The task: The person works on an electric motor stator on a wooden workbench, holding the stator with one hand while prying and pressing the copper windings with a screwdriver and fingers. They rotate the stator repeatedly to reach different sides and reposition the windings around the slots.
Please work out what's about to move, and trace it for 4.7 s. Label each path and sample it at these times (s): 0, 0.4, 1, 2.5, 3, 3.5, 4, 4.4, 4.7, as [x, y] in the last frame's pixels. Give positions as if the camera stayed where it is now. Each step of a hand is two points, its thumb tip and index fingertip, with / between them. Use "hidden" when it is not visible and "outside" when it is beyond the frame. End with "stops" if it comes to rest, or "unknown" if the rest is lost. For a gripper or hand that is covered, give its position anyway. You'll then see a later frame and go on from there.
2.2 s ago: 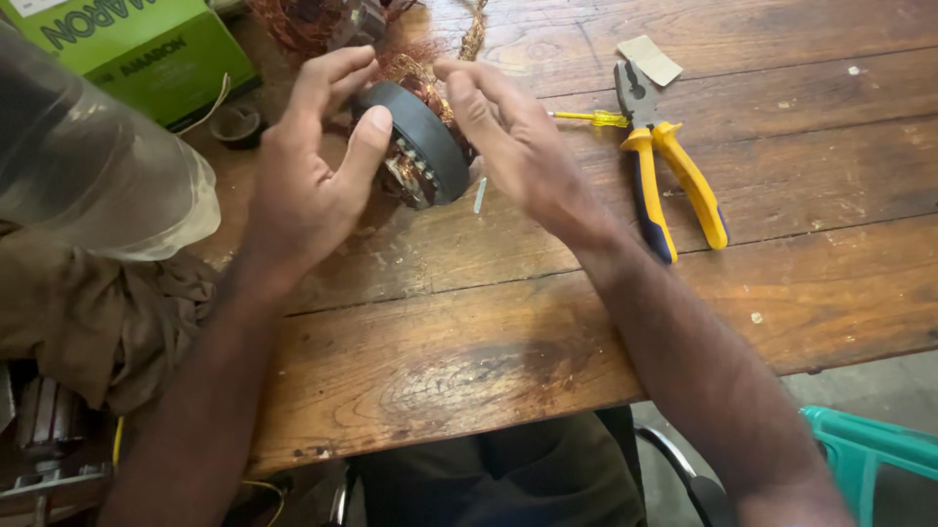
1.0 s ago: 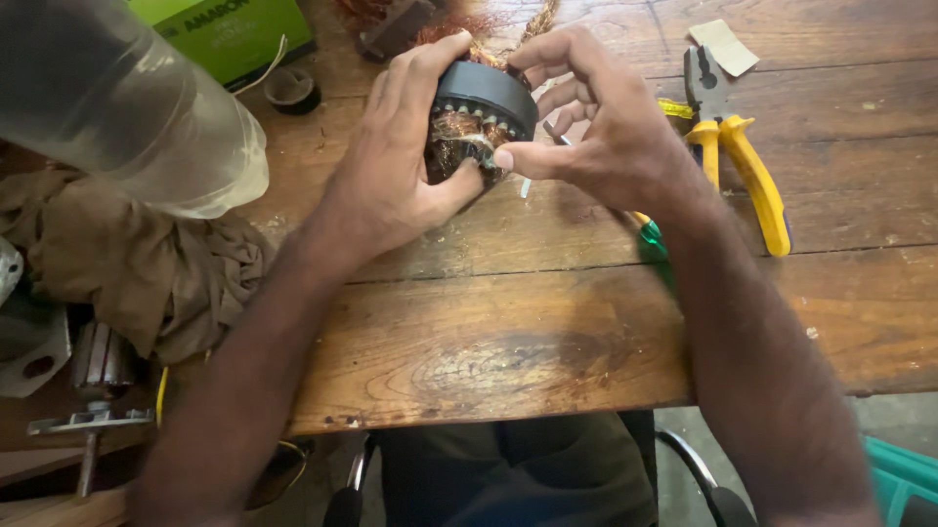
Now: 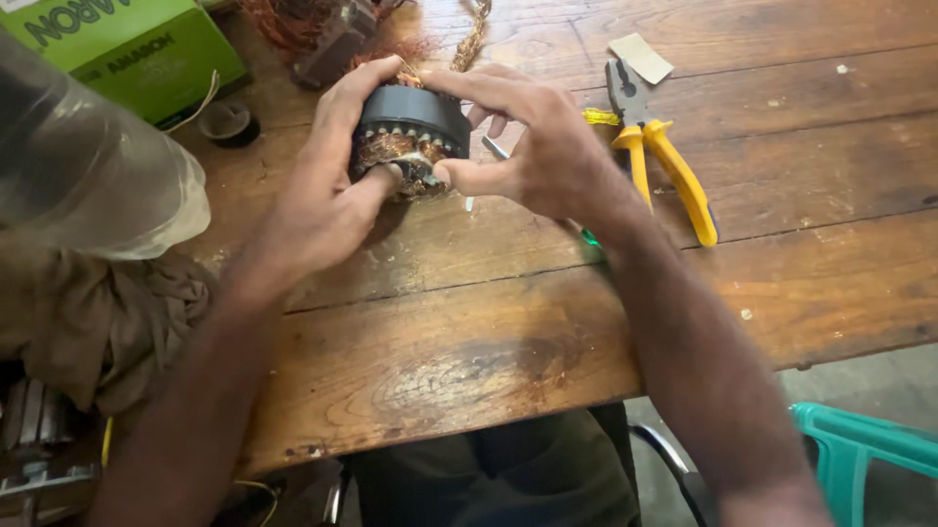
motor stator with copper windings: [410, 135] [399, 193] [364, 219] [349, 164] [381, 173] [392, 183] [394, 167] [359, 132] [341, 121]
yellow-handled pliers: [645, 141] [645, 141] [645, 141] [465, 284] [468, 249] [468, 246] [474, 224] [456, 202] [434, 201]
left hand: [391, 173]/[391, 65] [400, 231]/[377, 129] [357, 241]/[320, 162] [378, 217]/[313, 111] [392, 231]/[347, 115] [395, 244]/[386, 120] [425, 193]/[375, 124] [387, 121]/[344, 108] [320, 69]/[319, 100]
right hand: [447, 179]/[427, 71] [456, 217]/[446, 129] [570, 295]/[605, 284] [453, 398]/[397, 351] [468, 329]/[416, 296] [480, 316]/[440, 288] [449, 290]/[462, 282] [441, 272]/[476, 248] [426, 276]/[450, 224]

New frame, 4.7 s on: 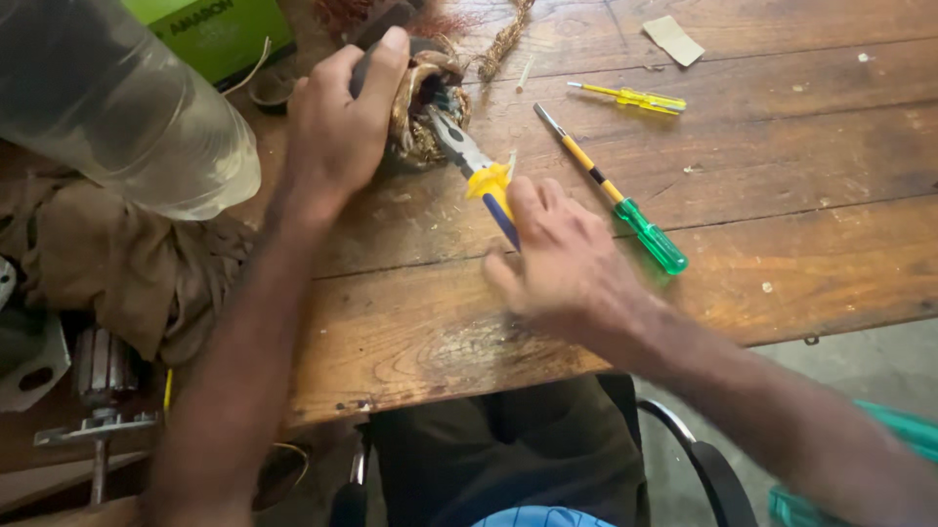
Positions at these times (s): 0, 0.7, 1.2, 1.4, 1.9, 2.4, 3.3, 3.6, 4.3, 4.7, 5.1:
motor stator with copper windings: [416, 100] [417, 105] [422, 120] [414, 119] [399, 125] [402, 130] [399, 126] [401, 126] [397, 120] [389, 116] [388, 120]
yellow-handled pliers: [490, 183] [572, 205] [688, 151] [659, 151] stops
small yellow tester screwdriver: [629, 97] [629, 97] [652, 72] [635, 55] stops
left hand: [408, 47]/[392, 78] [411, 68]/[381, 90] [432, 105]/[397, 101] [424, 108]/[408, 100] [402, 128]/[390, 100] [396, 129]/[400, 95] [413, 131]/[411, 92] [422, 127]/[422, 111] [418, 115]/[417, 111] [413, 107]/[403, 86] [408, 113]/[402, 94]
right hand: [495, 254]/[518, 205] [591, 263]/[584, 241] [668, 174]/[705, 155] [541, 203]/[541, 164] [413, 209]/[452, 162] [405, 214]/[427, 151] [396, 215]/[440, 169] [394, 209]/[421, 184] [393, 205]/[429, 188] [391, 201]/[433, 178] [386, 206]/[417, 175]

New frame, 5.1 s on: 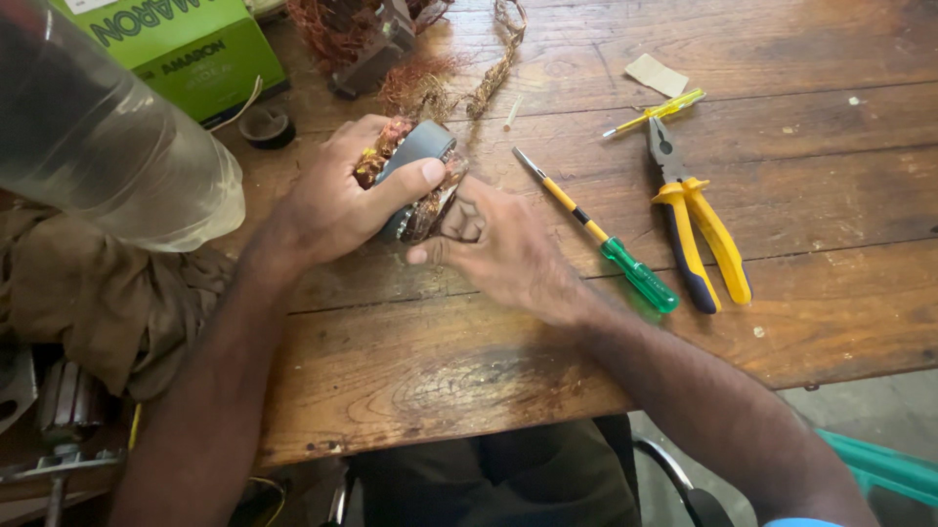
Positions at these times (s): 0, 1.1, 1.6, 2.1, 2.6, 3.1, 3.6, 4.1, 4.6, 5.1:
motor stator with copper windings: [413, 176] [383, 162] [374, 173] [372, 175] [375, 174] [382, 167] stops
left hand: [435, 171]/[427, 149] [368, 124]/[394, 116] [370, 166]/[389, 154] [359, 158]/[388, 147] [371, 161]/[395, 169] [382, 152]/[400, 160] [390, 147]/[404, 157] [388, 143]/[403, 157] [386, 129]/[404, 144] [381, 138]/[402, 139]
right hand: [408, 260]/[440, 226] [453, 189]/[447, 163] [429, 243]/[428, 188] [398, 284]/[393, 204] [375, 236]/[391, 204] [376, 237]/[398, 216] [384, 243]/[424, 173] [383, 250]/[412, 178] [384, 239]/[396, 200] [423, 210]/[419, 183]

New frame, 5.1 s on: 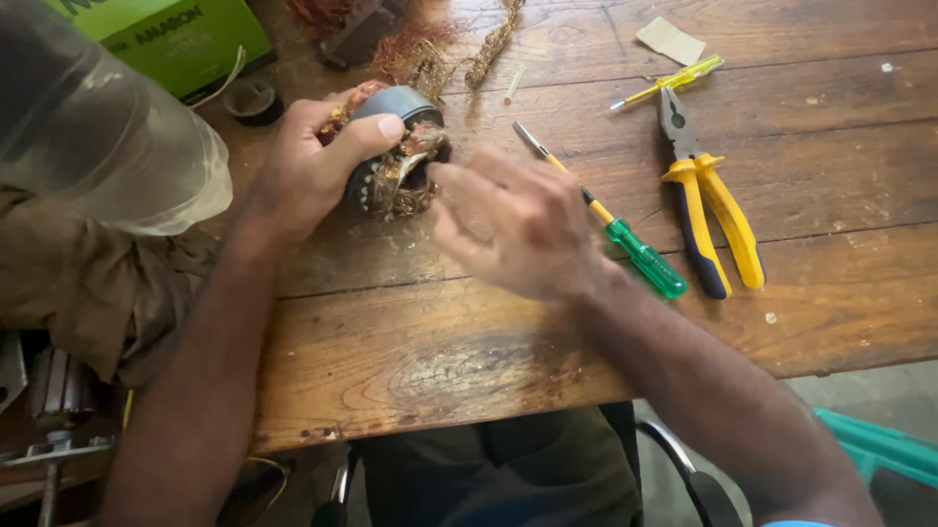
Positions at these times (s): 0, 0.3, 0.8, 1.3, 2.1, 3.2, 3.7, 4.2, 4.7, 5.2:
motor stator with copper windings: [396, 149] [393, 146] [396, 148] [393, 147] [395, 148] [389, 165] [378, 185] [375, 192] [385, 176] [389, 156]
left hand: [392, 123]/[414, 123] [386, 116]/[399, 112] [387, 116]/[408, 108] [386, 120]/[396, 109] [388, 120]/[399, 119] [379, 150]/[385, 118] [367, 189]/[373, 144] [368, 207]/[375, 165] [388, 184]/[384, 141] [389, 156]/[389, 120]
right hand: [437, 201]/[433, 172] [448, 192]/[451, 178] [442, 206]/[448, 190] [442, 211]/[439, 169] [466, 189]/[458, 162] outside outside outside outside [618, 3]/outside

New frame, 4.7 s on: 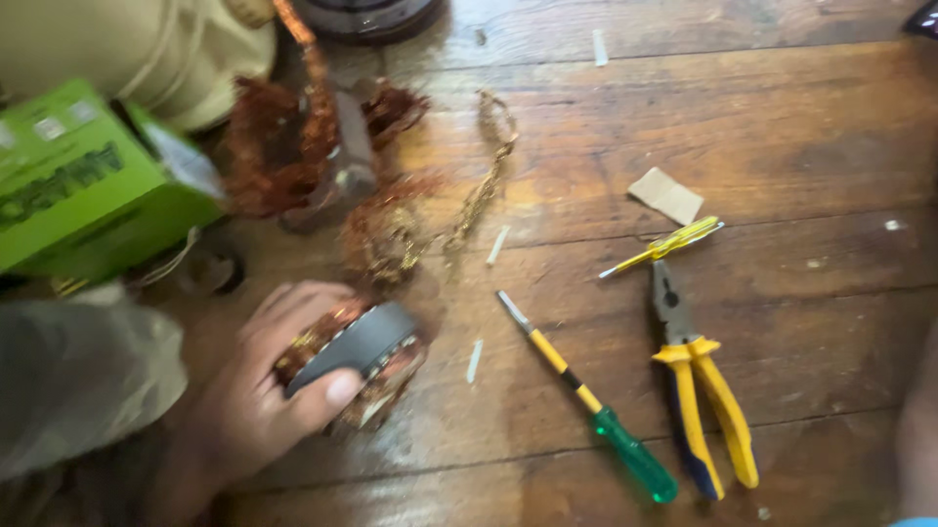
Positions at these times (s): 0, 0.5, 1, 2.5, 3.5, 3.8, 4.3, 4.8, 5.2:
motor stator with copper windings: [355, 363] [359, 346] [359, 348] [395, 331] [374, 340] [378, 338] [374, 334] [383, 343] [373, 340]
green-handled screwdriver: [588, 398] [588, 398] [589, 423] [575, 451] [526, 406] [556, 419] [530, 427] [552, 406] [549, 417]
left hand: [356, 386]/[356, 310] [356, 364]/[361, 292] [347, 369]/[381, 301] [409, 315]/[398, 314] [364, 319]/[391, 301] [362, 315]/[391, 301] [355, 313]/[376, 278] [373, 334]/[379, 294] [356, 325]/[373, 309]
right hand: [820, 32]/[844, 4] [607, 215]/[617, 171] [541, 326]/[541, 296] [497, 399]/[465, 363] [479, 378]/[456, 345] [490, 384]/[456, 353] [465, 383]/[445, 348] [484, 374]/[450, 340] [485, 384]/[452, 349]

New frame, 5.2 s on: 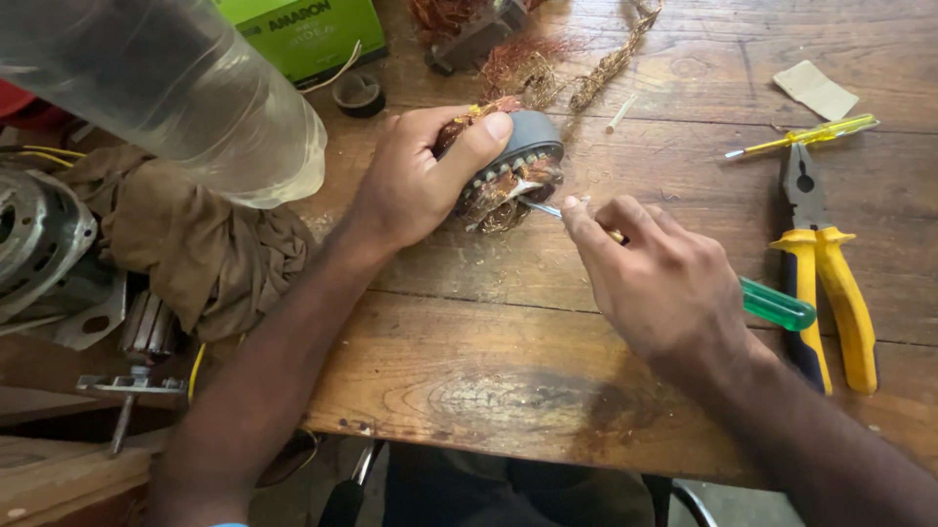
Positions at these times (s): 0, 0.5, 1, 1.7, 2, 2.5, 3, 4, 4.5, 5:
motor stator with copper windings: [504, 161] [517, 165] [514, 164] [517, 158] [509, 161] [519, 175] [534, 183] [519, 177] [521, 180] [545, 193]
green-handled screwdriver: [667, 261] [667, 252] [681, 252] [652, 261] [639, 255] [627, 301] [631, 297] [646, 298] [634, 293] [655, 294]
left hand: [501, 124]/[505, 143] [518, 135]/[513, 144] [519, 135]/[515, 139] [510, 107]/[524, 106] [493, 114]/[511, 122] [528, 153]/[546, 142] [554, 173]/[567, 164] [515, 143]/[542, 141] [529, 150]/[550, 159] [553, 165]/[566, 169]
right hand: [591, 248]/[568, 204] [588, 241]/[568, 214] [613, 239]/[572, 208] [576, 234]/[568, 210] [561, 231]/[566, 217] [563, 245]/[563, 268] [590, 235]/[564, 251] [600, 267]/[572, 257] [585, 270]/[569, 275] [607, 280]/[595, 272]

